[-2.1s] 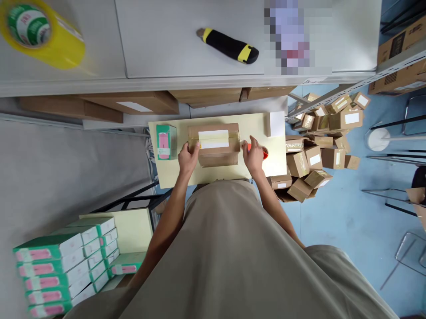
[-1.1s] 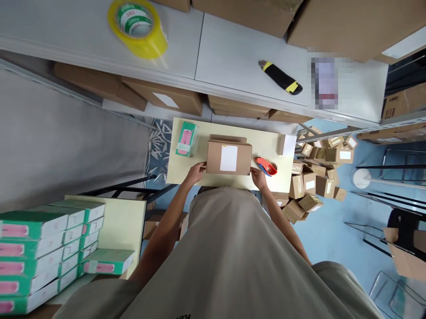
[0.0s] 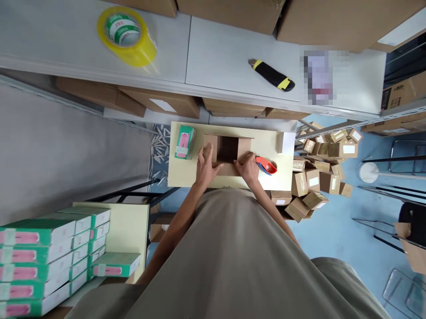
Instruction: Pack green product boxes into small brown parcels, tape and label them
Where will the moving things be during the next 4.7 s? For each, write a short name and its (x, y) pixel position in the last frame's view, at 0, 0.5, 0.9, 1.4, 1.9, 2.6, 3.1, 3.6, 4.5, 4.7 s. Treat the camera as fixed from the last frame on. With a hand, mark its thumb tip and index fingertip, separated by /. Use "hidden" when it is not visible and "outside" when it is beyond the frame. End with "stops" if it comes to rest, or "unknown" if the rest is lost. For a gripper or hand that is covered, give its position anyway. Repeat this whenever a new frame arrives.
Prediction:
small brown cardboard box: (228, 154) (224, 153) (230, 157) (229, 162) (175, 208) (106, 250) (105, 250) (103, 253) (98, 258) (100, 259)
left hand: (221, 164)/(212, 146) (195, 154)/(191, 149) (200, 153)/(192, 149) (211, 173)/(198, 165) (151, 225)/(151, 221) outside outside outside outside outside
right hand: (235, 158)/(246, 154) (252, 153)/(250, 163) (255, 163)/(252, 163) (251, 164)/(246, 168) (199, 205)/(212, 201) (101, 242)/(118, 228) (99, 243)/(117, 229) unknown

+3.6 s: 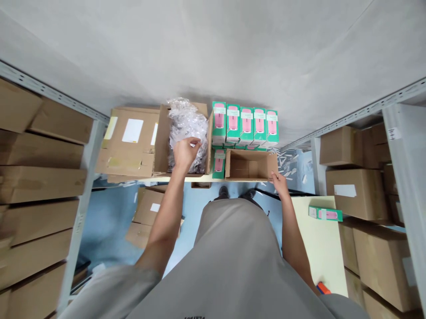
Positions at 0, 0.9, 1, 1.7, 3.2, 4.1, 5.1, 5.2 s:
small brown cardboard box: (251, 165) (252, 163) (252, 165) (258, 163) (253, 166) (255, 169) (354, 272) (357, 276)
clear plastic air cushion: (188, 142) (175, 134) (178, 138) (171, 136) (248, 168) (249, 172) (328, 248) (332, 252)
left hand: (200, 144)/(200, 141) (179, 142)/(182, 137) (185, 148)/(187, 145) (174, 131)/(176, 130) (238, 167)/(242, 166) (235, 175)/(229, 163) (317, 231)/(319, 230) (321, 233)/(322, 233)

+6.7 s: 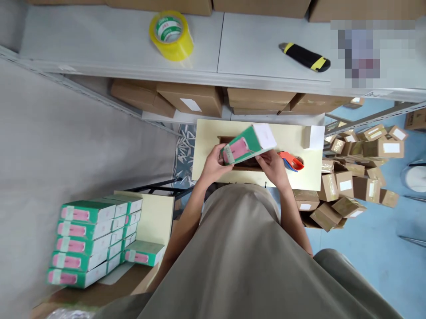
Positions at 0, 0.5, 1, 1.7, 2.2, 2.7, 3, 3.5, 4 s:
small brown cardboard box: (244, 161) (244, 161) (241, 158) (210, 172) (118, 254) (124, 251) (127, 245) (84, 291) (98, 274)
green and pink product box: (248, 144) (239, 155) (239, 159) (220, 166) (148, 232) (145, 240) (145, 239) (100, 285) (98, 277)
clear plastic air cushion: (236, 153) (236, 151) (237, 148) (213, 156) (135, 229) (133, 239) (134, 238) (93, 281) hidden
clear plastic air cushion: hidden hidden hidden hidden hidden outside outside outside (99, 270)
left hand: (231, 164)/(227, 146) (220, 163)/(226, 146) (220, 161)/(227, 148) (197, 179)/(198, 183) (140, 259)/(144, 257) outside outside outside (83, 291)/(75, 282)
right hand: (255, 156)/(256, 149) (256, 163)/(255, 145) (257, 162)/(254, 154) (243, 161)/(249, 168) (155, 209)/(171, 204) (134, 225)/(148, 216) (136, 221)/(151, 215) (82, 279)/(85, 247) (80, 265)/(85, 252)

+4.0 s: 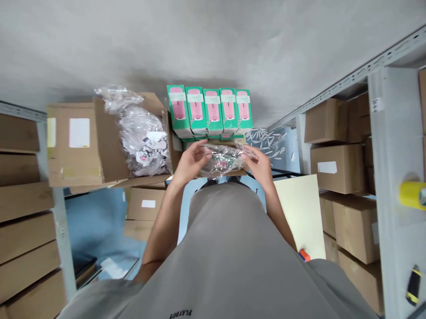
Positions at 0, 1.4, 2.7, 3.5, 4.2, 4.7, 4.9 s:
small brown cardboard box: (223, 161) (221, 159) (298, 221) (301, 221) (297, 219) stops
orange and blue tape dispenser: (304, 255) (304, 255) (304, 255) (304, 255) (301, 260) (323, 262) (343, 261)
green and pink product box: (223, 165) (219, 163) (299, 226) hidden hidden hidden hidden
clear plastic air cushion: (223, 159) (221, 156) (304, 223) (311, 224) hidden hidden hidden
left hand: (210, 155)/(207, 138) (207, 165)/(203, 150) (299, 212)/(303, 205) (304, 214)/(323, 211) (305, 213)/(305, 213) stops
right hand: (241, 154)/(240, 146) (240, 160)/(243, 151) (311, 249)/(302, 244) (311, 247)/(327, 244) (297, 260)/(301, 263) (325, 264)/(318, 262) (347, 274)/(335, 262)

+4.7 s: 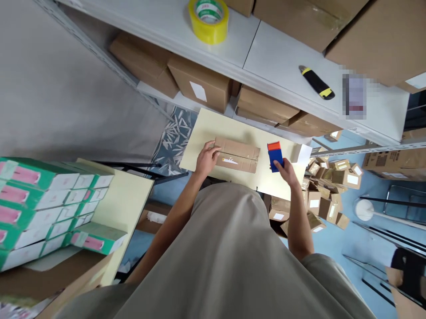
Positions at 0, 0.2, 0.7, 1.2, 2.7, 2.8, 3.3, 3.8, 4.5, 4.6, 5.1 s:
orange and blue tape dispenser: (276, 157) (260, 148) (235, 154) (234, 151) (237, 151) (236, 151) (237, 153) (247, 156) (291, 167) (287, 166) (280, 167)
left hand: (216, 153)/(221, 151) (217, 154)/(222, 150) (220, 142)/(221, 152) (219, 144)/(220, 144) (204, 145)/(204, 147) (208, 146)/(208, 148) (217, 139)/(220, 135) (226, 141)/(227, 140) stops
right hand: (273, 159)/(274, 162) (262, 158)/(262, 155) (240, 164)/(238, 161) (237, 157)/(239, 157) (238, 153)/(245, 156) (237, 154)/(244, 156) (238, 157)/(242, 158) (244, 161)/(249, 162) (287, 172)/(293, 172) (281, 171)/(287, 172) (276, 171)/(280, 168)

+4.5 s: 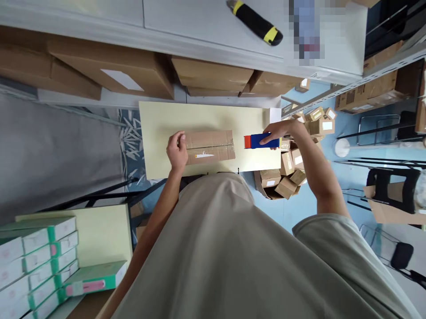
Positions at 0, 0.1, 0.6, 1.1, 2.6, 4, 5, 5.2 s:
small brown cardboard box: (210, 146) (210, 147) (211, 146) (207, 147) (187, 136) stops
orange and blue tape dispenser: (261, 141) (257, 142) (254, 141) (255, 146) (254, 145) (245, 180) (239, 184) (238, 186)
left hand: (182, 135)/(184, 132) (183, 135)/(184, 133) (183, 135)/(184, 133) (198, 146)/(180, 142) (187, 164)/(185, 167) (220, 203)/(218, 199) (224, 198)/(223, 197) (226, 201)/(225, 201)
right hand: (259, 148)/(267, 145) (253, 149)/(260, 146) (252, 146)/(255, 142) (225, 146)/(232, 142) (247, 150)/(254, 147) (245, 181)/(246, 172) (240, 185)/(241, 177) (240, 187)/(240, 179)

